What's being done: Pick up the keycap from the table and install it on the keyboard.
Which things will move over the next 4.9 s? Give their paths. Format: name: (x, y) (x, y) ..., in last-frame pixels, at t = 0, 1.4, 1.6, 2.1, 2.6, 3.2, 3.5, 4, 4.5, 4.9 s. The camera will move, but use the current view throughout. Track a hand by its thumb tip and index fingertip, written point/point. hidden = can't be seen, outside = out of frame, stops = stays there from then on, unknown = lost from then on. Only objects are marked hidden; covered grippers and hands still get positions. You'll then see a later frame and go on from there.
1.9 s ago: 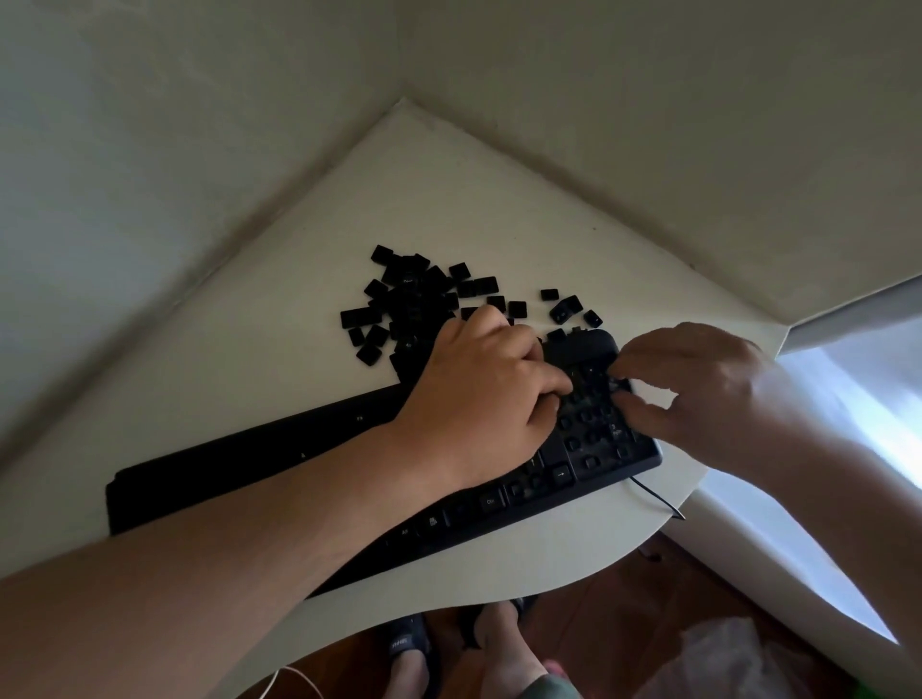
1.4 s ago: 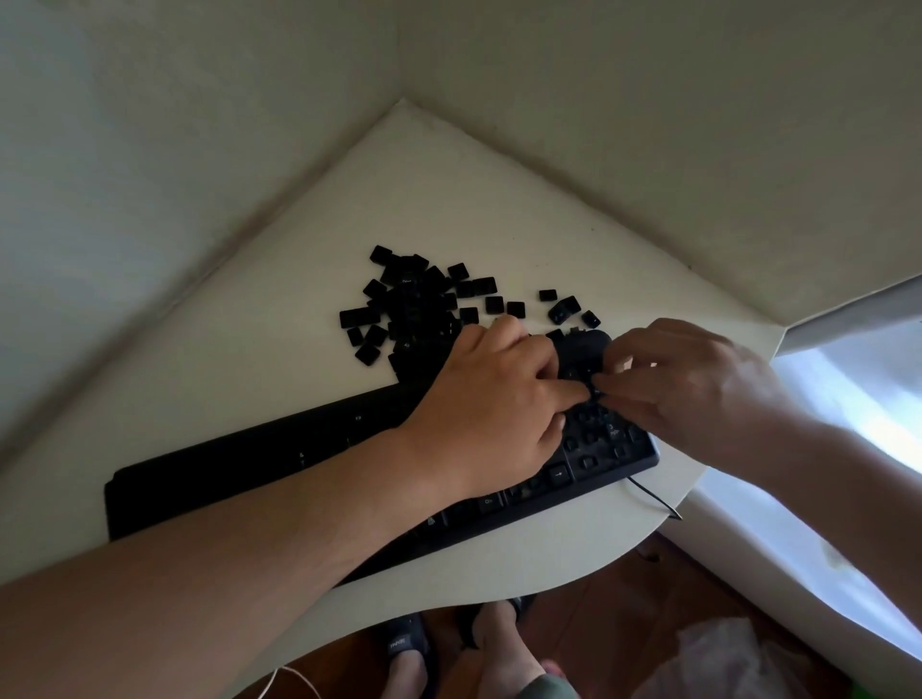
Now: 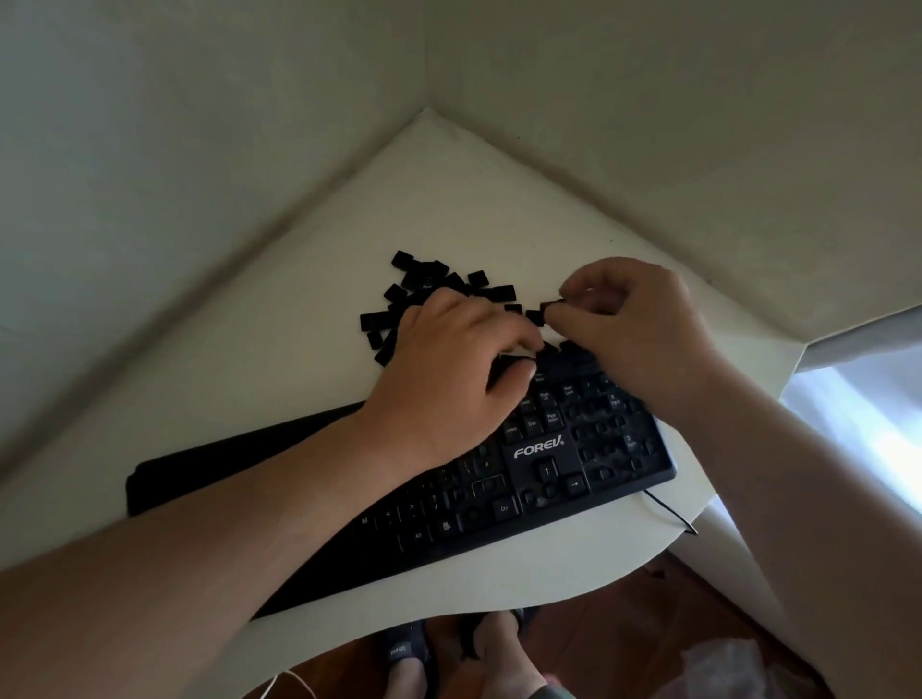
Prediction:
small black keycap: (552, 310) (340, 428) (295, 453) (224, 487) (226, 491) (208, 496) (208, 496) (208, 496) hidden hidden
small black keycap: (385, 356) (385, 356) (385, 356) (385, 356) (385, 356) (385, 356) (385, 356) (386, 351) (277, 391) (267, 401)
left hand: (533, 359)/(539, 342) (267, 379)/(285, 374) (247, 444)/(268, 422) (242, 471)/(260, 422) (263, 462)/(266, 415) (247, 436)/(259, 411) (281, 459)/(273, 417) (288, 411)/(290, 398) (259, 417)/(251, 369) (249, 417)/(257, 383)
right hand: (551, 307)/(559, 295) (355, 437)/(360, 405) (319, 460)/(324, 428) (259, 474)/(268, 450) (268, 470)/(271, 453) (291, 457)/(277, 447) (400, 349)/(383, 332) (379, 359)/(380, 351) (291, 393)/(257, 398) (276, 402)/(256, 390)

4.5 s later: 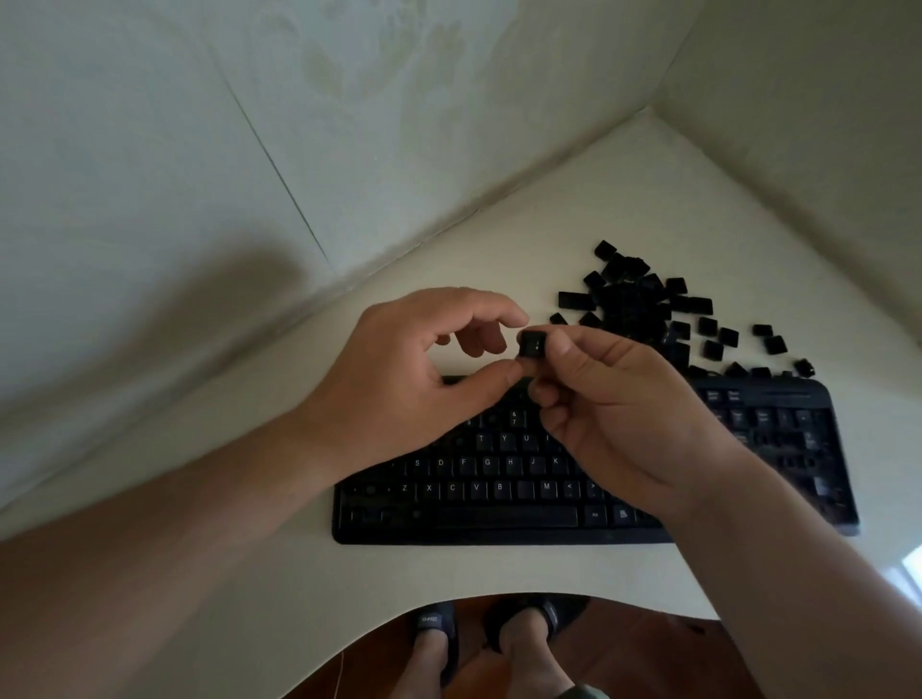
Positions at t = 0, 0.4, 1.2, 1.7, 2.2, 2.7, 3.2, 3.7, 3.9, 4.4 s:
small black keycap: (532, 344) (520, 351) (742, 451) (714, 515) (714, 521) (710, 519) (711, 518) (732, 513) stops
small black keycap: hidden hidden hidden hidden hidden hidden hidden hidden (680, 341) (696, 323)
left hand: (514, 364)/(516, 318) (516, 361)/(518, 332) (716, 444)/(730, 416) (689, 509)/(707, 501) (680, 526)/(704, 510) (696, 533)/(711, 510) (699, 533)/(717, 516) (650, 319)/(674, 303) (642, 320)/(665, 305) (674, 325)/(689, 324)
right hand: (553, 349)/(518, 346) (540, 353)/(519, 338) (742, 475)/(743, 455) (723, 530)/(712, 507) (706, 538)/(711, 514) (705, 537)/(714, 522) (720, 532)/(717, 526) (689, 344)/(685, 324) (686, 358)/(665, 331) (693, 342)/(713, 309)

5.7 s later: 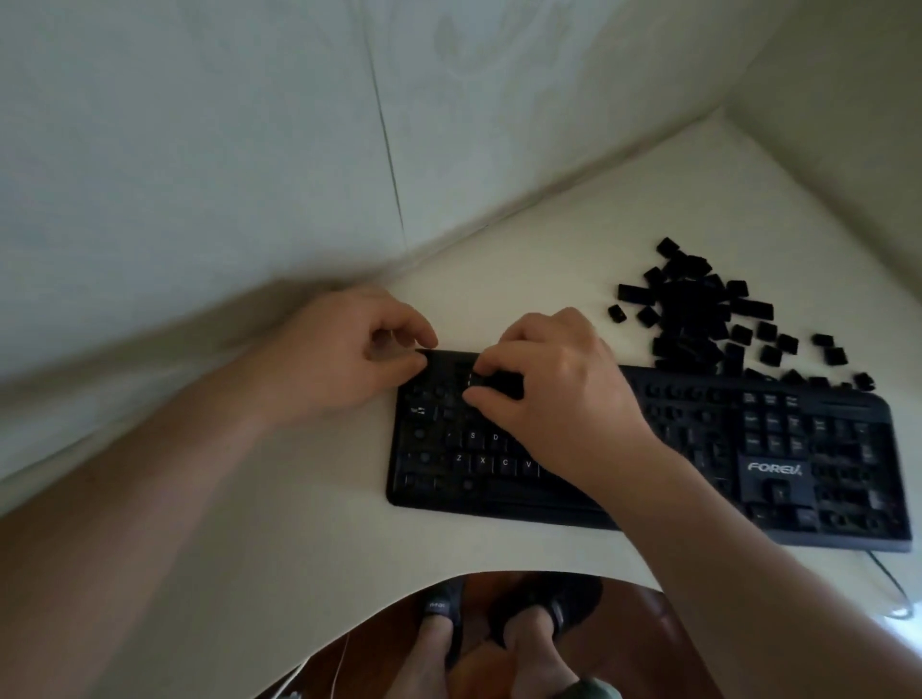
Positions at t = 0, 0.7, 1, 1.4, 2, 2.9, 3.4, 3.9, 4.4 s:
small black keycap: (474, 379) (443, 388) (442, 389) (440, 391) (441, 388) hidden hidden hidden hidden
small black keycap: (617, 313) (617, 313) (617, 313) (617, 313) (617, 313) (614, 316) (597, 320) (577, 335) (566, 345)
left hand: (419, 364)/(434, 348) (437, 374)/(441, 348) (438, 382)/(439, 351) (441, 383)/(441, 353) (443, 384)/(441, 355) (571, 312)/(590, 302) (587, 323)/(598, 308) (562, 348)/(571, 335) (552, 346)/(573, 334)
right hand: (467, 389)/(479, 371) (430, 401)/(441, 377) (434, 403)/(445, 382) (443, 396)/(448, 391) (448, 391)/(446, 391) (612, 317)/(621, 311) (609, 327)/(603, 311) (589, 333)/(573, 323) (577, 354)/(572, 333)

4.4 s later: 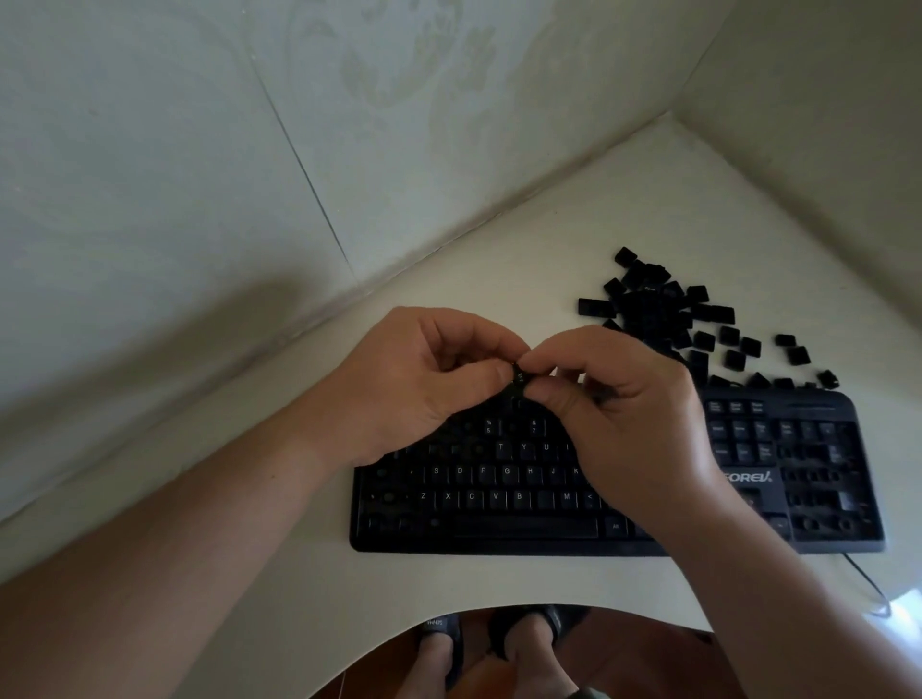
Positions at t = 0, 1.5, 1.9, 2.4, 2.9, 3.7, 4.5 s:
small black keycap: (520, 375) (707, 408) (693, 405) (694, 408) hidden hidden hidden
large black Enter keycap: hidden hidden hidden hidden (658, 358) (653, 381) (662, 374)
left hand: (506, 375)/(526, 363) (623, 396)/(652, 389) (649, 409)/(689, 384) (681, 420)/(690, 406) (619, 340)/(631, 326) (636, 376)/(643, 360) (659, 368)/(663, 355)
right hand: (533, 382)/(524, 363) (706, 421)/(700, 402) (697, 422)/(691, 402) (702, 417)/(694, 420) (648, 367)/(660, 340) (659, 366)/(636, 359) (658, 396)/(665, 349)

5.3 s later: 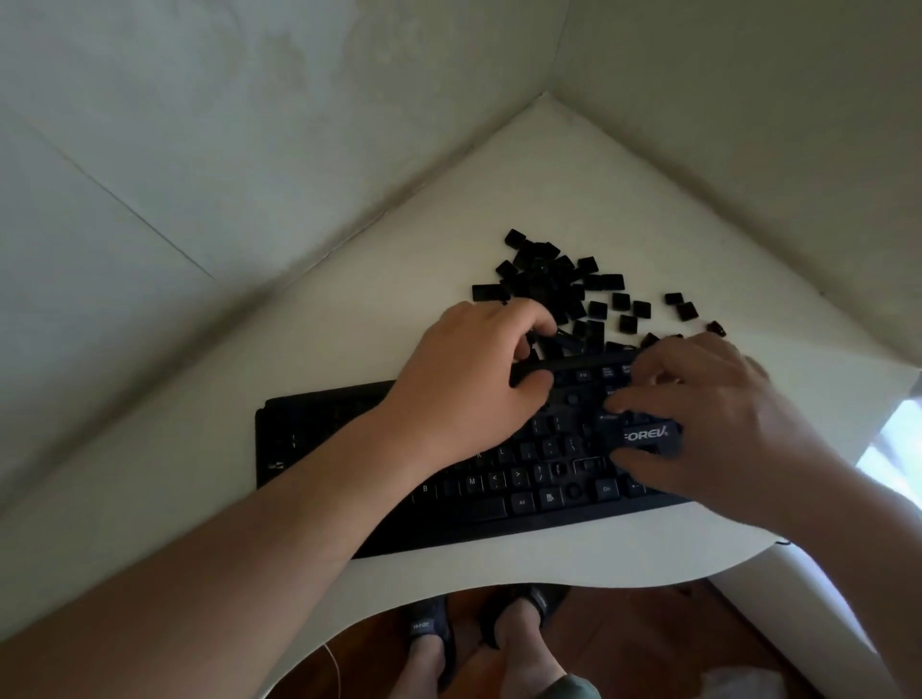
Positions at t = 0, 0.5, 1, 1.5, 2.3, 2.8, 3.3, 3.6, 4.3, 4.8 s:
large black Enter keycap: (612, 429) (596, 423) (600, 427) (599, 426) (592, 427) (589, 427) (590, 430) stops
long black Shift keycap: (595, 337) (595, 337) (595, 337) (595, 337) (595, 337) (595, 337) (595, 337) (595, 337) (595, 337) (598, 317)
left hand: (549, 373)/(554, 330) (590, 407)/(577, 344) (595, 414)/(577, 340) (596, 410)/(563, 327) (558, 384)/(546, 325) (561, 390)/(559, 333) (584, 406)/(577, 335) (582, 407)/(584, 331) (541, 333)/(544, 326) (539, 316)/(541, 319)
right hand: (617, 456)/(613, 410) (595, 453)/(585, 414) (596, 463)/(588, 425) (595, 462)/(583, 422) (596, 461)/(585, 414) (593, 463)/(584, 415) (584, 444)/(568, 413) (580, 445)/(569, 409) (583, 329)/(604, 326) (607, 313)/(604, 295)

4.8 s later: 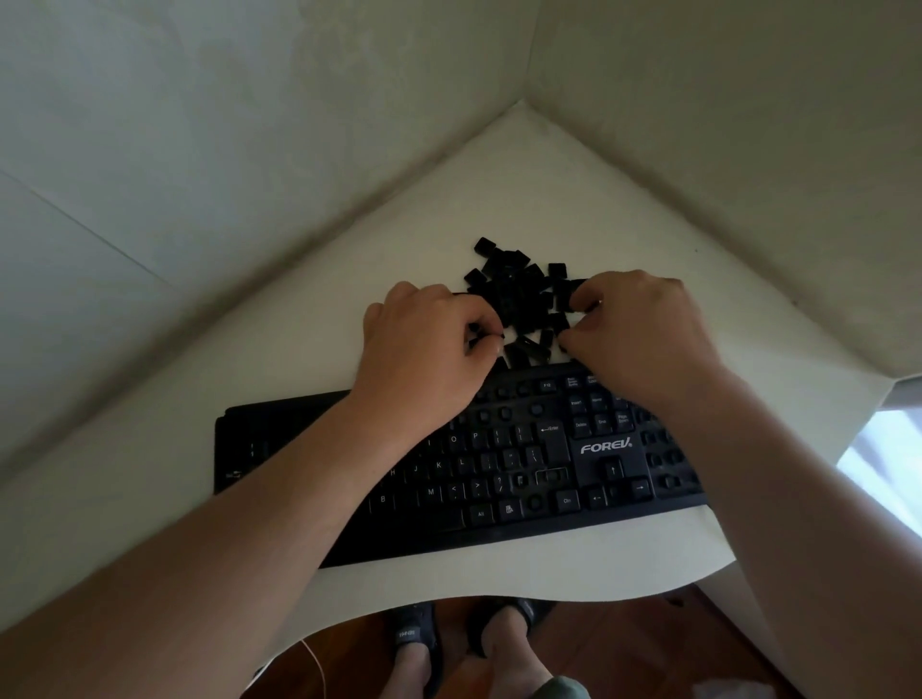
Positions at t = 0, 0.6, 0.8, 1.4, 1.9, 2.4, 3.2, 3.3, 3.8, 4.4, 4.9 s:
long black Shift keycap: (565, 327) (557, 357) (538, 363) (538, 381) (545, 399) (579, 436) (559, 431) (558, 431) (378, 422) (234, 522) (222, 527)
left hand: (501, 326)/(504, 329) (530, 361)/(544, 330) (521, 378)/(532, 345) (522, 390)/(562, 325) (521, 390)/(548, 320) (512, 417)/(536, 379) (550, 438)/(562, 406) (545, 443)/(560, 406) (368, 421)/(398, 398) (180, 524)/(173, 498) (202, 527)/(189, 510)
right hand: (571, 323)/(570, 305) (566, 356)/(562, 338) (568, 389)/(558, 346) (528, 414)/(554, 391) (545, 427)/(549, 389) (590, 446)/(587, 427) (596, 426)/(549, 439) (593, 423)/(543, 434) (401, 441)/(393, 417) (258, 511)/(268, 495) (259, 516)/(279, 520)

